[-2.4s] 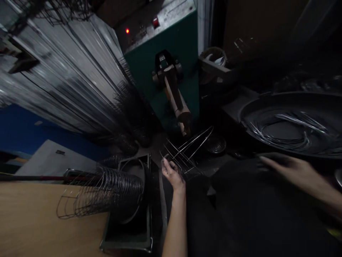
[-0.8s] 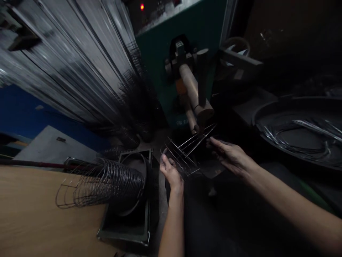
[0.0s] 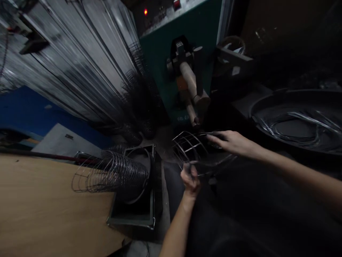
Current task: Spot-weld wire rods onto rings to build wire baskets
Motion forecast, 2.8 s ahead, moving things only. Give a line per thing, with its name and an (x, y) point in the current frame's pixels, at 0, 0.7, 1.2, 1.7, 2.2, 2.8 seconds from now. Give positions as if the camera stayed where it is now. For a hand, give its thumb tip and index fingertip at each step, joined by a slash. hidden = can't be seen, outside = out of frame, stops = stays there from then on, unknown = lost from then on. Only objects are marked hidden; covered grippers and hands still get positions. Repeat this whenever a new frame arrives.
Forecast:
round wire basket frame: (197, 153) (207, 156) (209, 164) (211, 149) (198, 142) (192, 142)
left hand: (194, 165)/(195, 163) (186, 153)/(190, 155) (187, 165)/(189, 171) (185, 151)/(190, 162) (174, 146)/(181, 156) (170, 144)/(178, 151)
right hand: (205, 141)/(206, 139) (282, 172)/(278, 168) unknown

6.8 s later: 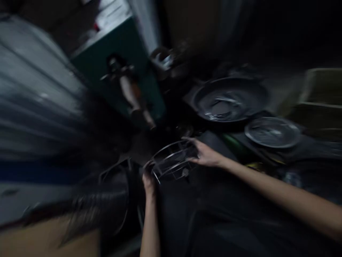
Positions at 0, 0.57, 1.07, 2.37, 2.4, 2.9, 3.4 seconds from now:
round wire basket frame: (171, 160) (187, 164) (189, 164) (188, 168) (188, 168) (167, 147) (158, 139)
curved wire rods: hidden hidden hidden (174, 147) (174, 147) (159, 126) (157, 128)
left hand: (151, 170)/(153, 165) (179, 175)/(171, 162) (164, 169)/(158, 158) (185, 180)/(169, 161) (184, 179)/(168, 162) (166, 151)/(150, 141) (160, 143)/(141, 135)

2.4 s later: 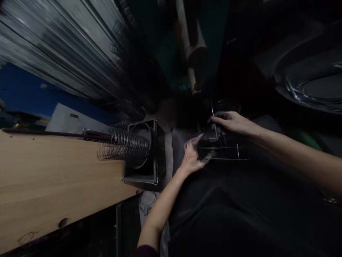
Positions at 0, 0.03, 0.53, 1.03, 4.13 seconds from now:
round wire basket frame: (223, 148) (222, 148) (208, 117) (200, 103) (233, 102)
curved wire rods: (214, 120) (214, 120) (206, 87) (200, 89) outside
left hand: (211, 158)/(199, 134) (210, 157)/(198, 135) (202, 122)/(187, 105) (197, 110)/(178, 94) (271, 139)/(264, 137)
right hand: (208, 118)/(209, 122) (209, 118)/(209, 122) (201, 85)/(199, 84) (197, 78)/(197, 78) (319, 88)/(299, 93)

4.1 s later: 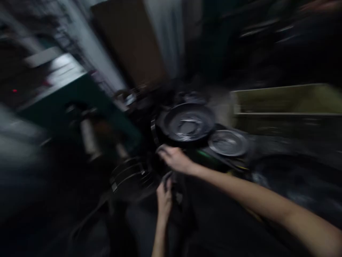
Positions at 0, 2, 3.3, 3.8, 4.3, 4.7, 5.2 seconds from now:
round wire basket frame: (131, 177) (117, 177) (150, 176) (150, 176) (150, 176) (150, 176) (167, 217)
curved wire rods: (154, 133) (122, 168) hidden hidden hidden (141, 191) (143, 188)
left hand: (170, 180)/(172, 176) (117, 182)/(103, 177) unknown
right hand: (159, 154)/(157, 157) (113, 161)/(115, 158) (164, 179)/(159, 177) (152, 175)/(147, 172) (150, 208)/(150, 204) (142, 204)/(150, 203) (141, 208)/(150, 202)

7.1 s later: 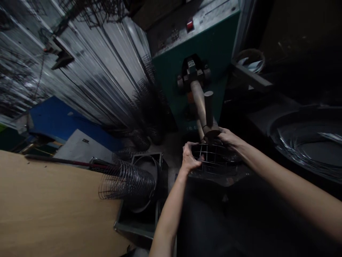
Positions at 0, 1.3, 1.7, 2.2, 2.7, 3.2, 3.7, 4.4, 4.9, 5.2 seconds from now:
round wire basket frame: (213, 157) (210, 155) (217, 159) (236, 178) (248, 255) (243, 247) (238, 223) (232, 209) stops
curved wire rods: (215, 144) (212, 145) (219, 135) hidden hidden hidden hidden hidden hidden hidden
left hand: (202, 156)/(197, 145) (196, 153)/(190, 145) (198, 162)/(197, 147) (217, 165)/(220, 169) (213, 176)/(213, 182) (207, 181)/(212, 173) (203, 155)/(206, 152) (199, 148)/(201, 145) stops
right hand: (204, 130)/(209, 131) (202, 129)/(207, 130) (217, 115)/(224, 121) (241, 185)/(231, 183) (271, 202)/(260, 196) (253, 189)/(243, 178) (235, 160)/(224, 149) (224, 150)/(218, 141) stops

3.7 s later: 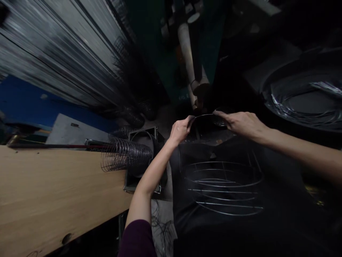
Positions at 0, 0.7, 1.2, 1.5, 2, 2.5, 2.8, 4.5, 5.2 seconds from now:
round wire basket frame: (220, 170) (216, 161) (216, 162) (215, 161) (213, 162) (217, 158) (216, 157) (201, 129) (190, 127)
left hand: (193, 120)/(195, 117) (189, 114)/(191, 111) (192, 112)/(192, 111) (190, 113)/(193, 109) (190, 113)/(191, 112) (191, 111)/(191, 114) (192, 110)/(192, 113) (174, 130)/(179, 132) (165, 131)/(171, 132)
right hand: (222, 120)/(213, 111) (213, 111)/(207, 104) (213, 112)/(206, 106) (213, 111)/(205, 106) (208, 111)/(206, 108) (210, 107)/(214, 111) (219, 109)/(219, 115) unknown

